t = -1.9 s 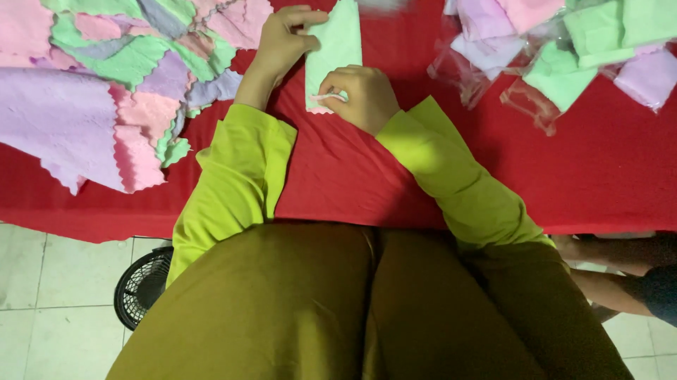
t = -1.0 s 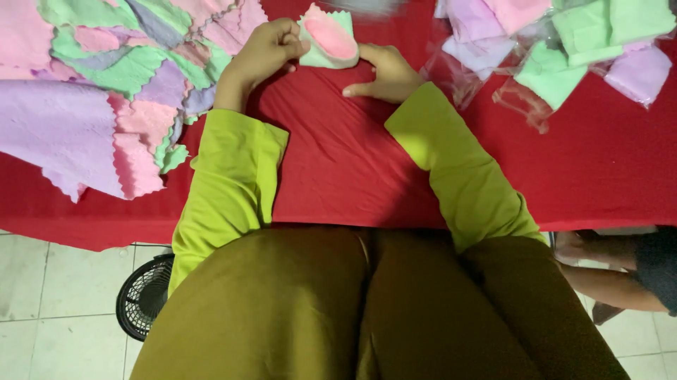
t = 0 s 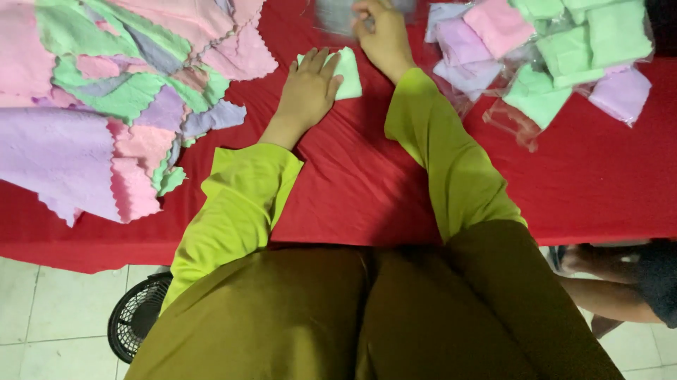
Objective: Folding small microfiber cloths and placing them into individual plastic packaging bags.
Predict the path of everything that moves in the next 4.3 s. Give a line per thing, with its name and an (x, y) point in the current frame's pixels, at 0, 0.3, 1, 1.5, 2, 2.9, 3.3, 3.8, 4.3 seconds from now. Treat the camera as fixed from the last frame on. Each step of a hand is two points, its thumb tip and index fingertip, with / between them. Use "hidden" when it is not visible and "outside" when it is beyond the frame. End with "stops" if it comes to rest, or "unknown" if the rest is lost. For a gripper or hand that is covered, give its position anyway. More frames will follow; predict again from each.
green cloth with pink underside: (336, 74) (346, 86) (349, 87) (343, 87) (343, 87) (366, 68) (364, 71) (380, 62) (376, 67)
clear plastic bag: (354, 16) (362, 10) (359, 17) (323, 25) (319, 21) (258, 12) (255, 29) (305, 34) (327, 43)
left hand: (339, 77)/(338, 54) (353, 87)/(354, 67) (350, 67)/(341, 51) (306, 25)/(302, 8) (307, 23)/(311, 18) (279, 14)/(273, 11) (305, 18)/(293, 29) (320, 28)/(320, 27) (342, 45)/(339, 20)
right hand: (354, 22)/(353, 14) (371, 10)/outside (379, 8)/outside (352, 40)/(333, 23) (349, 31)/outside (371, 56)/(353, 44) (365, 52)/(343, 42) (378, 43)/(385, 28) (369, 52)/(387, 22)

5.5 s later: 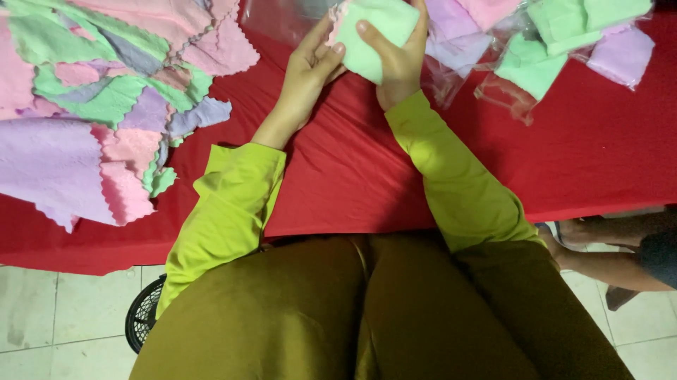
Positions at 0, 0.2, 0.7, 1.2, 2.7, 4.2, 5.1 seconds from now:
green cloth with pink underside: (374, 37) (373, 37) (361, 35) (341, 44) (310, 31) (332, 21) (315, 21)
clear plastic bag: (291, 21) (297, 15) (302, 12) (324, 28) (297, 25) (320, 21) (313, 22)
left hand: (342, 47)/(333, 12) (339, 43)/(330, 7) (326, 31)/(329, 21) (328, 32)/outside (298, 18)/(298, 0) (317, 26)/outside (326, 37)/(325, 23)
right hand: (360, 24)/outside (383, 11)/outside (366, 16)/(344, 8) (336, 41)/(331, 32) (337, 41)/(322, 30) (328, 47)/(348, 27) (341, 40)/(335, 37)

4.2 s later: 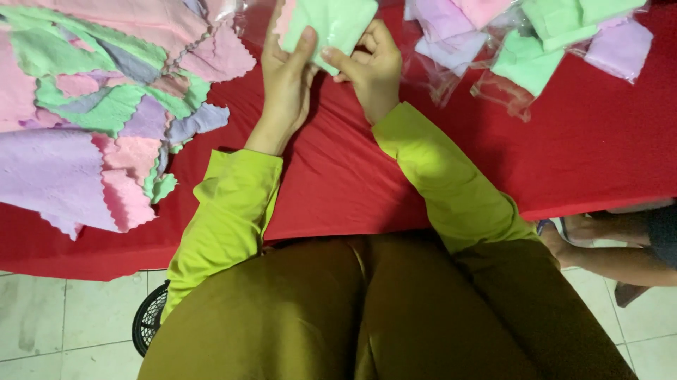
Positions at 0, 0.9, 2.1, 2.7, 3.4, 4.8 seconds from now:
green cloth with pink underside: (326, 26) (310, 26) hidden hidden hidden hidden
pink cloth with green underside: (153, 21) (153, 21) (153, 21) (159, 34) (314, 76) (317, 84)
left hand: (311, 31)/(300, 3) (321, 42)/(320, 28) (304, 42)/(282, 14) (236, 44)/(196, 13) (307, 34)/(299, 11) (289, 43)/(272, 14)
right hand: (323, 51)/(343, 31) (336, 44)/(330, 41) outside (358, 43)/(358, 41) (334, 83)/(339, 61) (316, 62)/(319, 40)

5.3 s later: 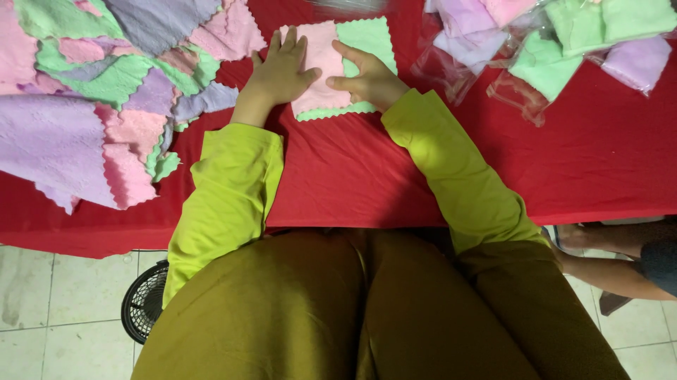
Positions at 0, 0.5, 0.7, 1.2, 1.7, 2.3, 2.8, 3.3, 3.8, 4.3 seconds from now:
pink cloth with green underside: (341, 69) (339, 68) (342, 69) (345, 69) (317, 63) (311, 70) (310, 57) (327, 60) (333, 60) (334, 56)
left hand: (321, 67)/(304, 35) (296, 58)/(280, 26) (309, 54)/(289, 21) (344, 82)/(303, 30) (309, 20)/(295, 0) (280, 52)/(295, 32) (288, 74)/(300, 65) (310, 56)/(298, 48) (342, 68)/(346, 38) (341, 42)/(314, 12)
right hand: (327, 80)/(334, 42) (322, 88)/(329, 45) (319, 90)/(325, 45) (364, 81)/(404, 77) (321, 80)/(317, 70) (314, 84)/(304, 73) (338, 98)/(321, 64) (348, 38)/(353, 52) outside outside

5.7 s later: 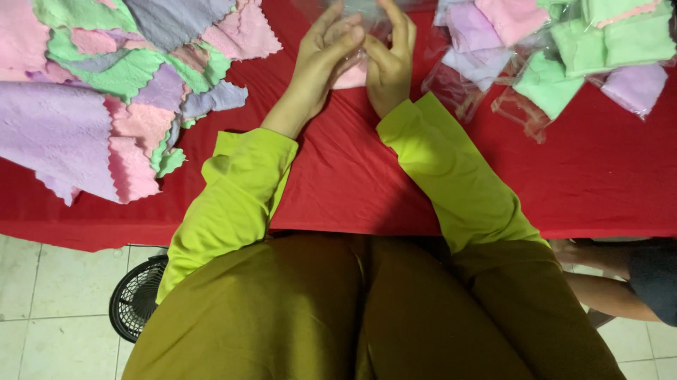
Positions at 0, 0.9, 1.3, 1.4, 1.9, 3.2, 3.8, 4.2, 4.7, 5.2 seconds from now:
pink cloth with green underside: (347, 70) (361, 44) (371, 53) (375, 52) (384, 44) (399, 31) (370, 38) (369, 37) (385, 29) (387, 29)
clear plastic bag: (344, 37) (280, 12) (309, 11) (316, 12) (329, 19) (338, 11) (324, 9) (326, 10) (334, 7) (334, 10)
left hand: (358, 30)/(341, 1) outside (315, 0)/outside (322, 4)/(322, 0) (346, 27)/(344, 1) (370, 43)/(379, 34) (357, 32)/outside (344, 17)/outside (342, 18)/(363, 5) (357, 32)/(367, 20)
right hand: (370, 36)/(351, 34) (371, 35)/(353, 14) (364, 31)/(380, 17) (366, 31)/(392, 17) (372, 25)/outside (401, 7)/outside (387, 14)/(358, 1) (388, 15)/(350, 12) (370, 32)/(373, 1) (368, 31)/(378, 2)

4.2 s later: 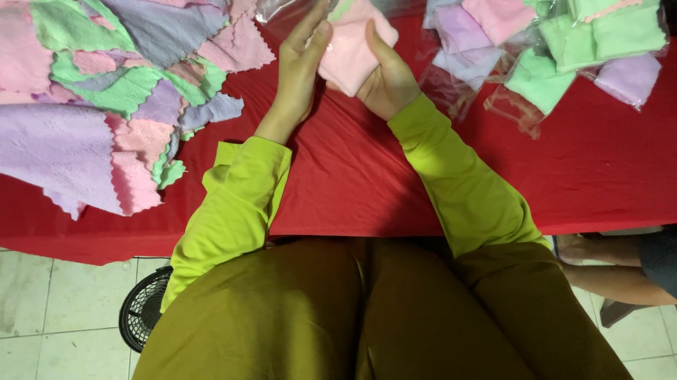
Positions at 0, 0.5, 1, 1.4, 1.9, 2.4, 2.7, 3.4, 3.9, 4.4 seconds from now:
pink cloth with green underside: (355, 44) (370, 36) (372, 36) (340, 42) (323, 36) (325, 22) (311, 21) hidden hidden hidden
clear plastic bag: (312, 21) (319, 18) (319, 21) (322, 32) (316, 32) (323, 31) (311, 27) hidden hidden hidden
purple cloth with pink underside: hidden hidden hidden hidden hidden hidden hidden hidden (269, 13) (313, 63)
left hand: (329, 27)/outside (326, 28)/(347, 14) (343, 40)/(353, 28) (331, 33)/outside (324, 28)/(319, 9) (338, 41)/(335, 22) (330, 33)/(322, 11) (264, 35)/(221, 9) (263, 22)/(274, 4) (361, 64)/(362, 30)
right hand: (371, 23)/(336, 21) (356, 40)/(357, 9) (353, 39)/(362, 11) (361, 31)/(347, 24) (351, 44)/(337, 37) (356, 46)/(342, 27) (364, 35)/(351, 25) (480, 5)/(527, 11) (383, 32)/outside (359, 52)/(363, 41)

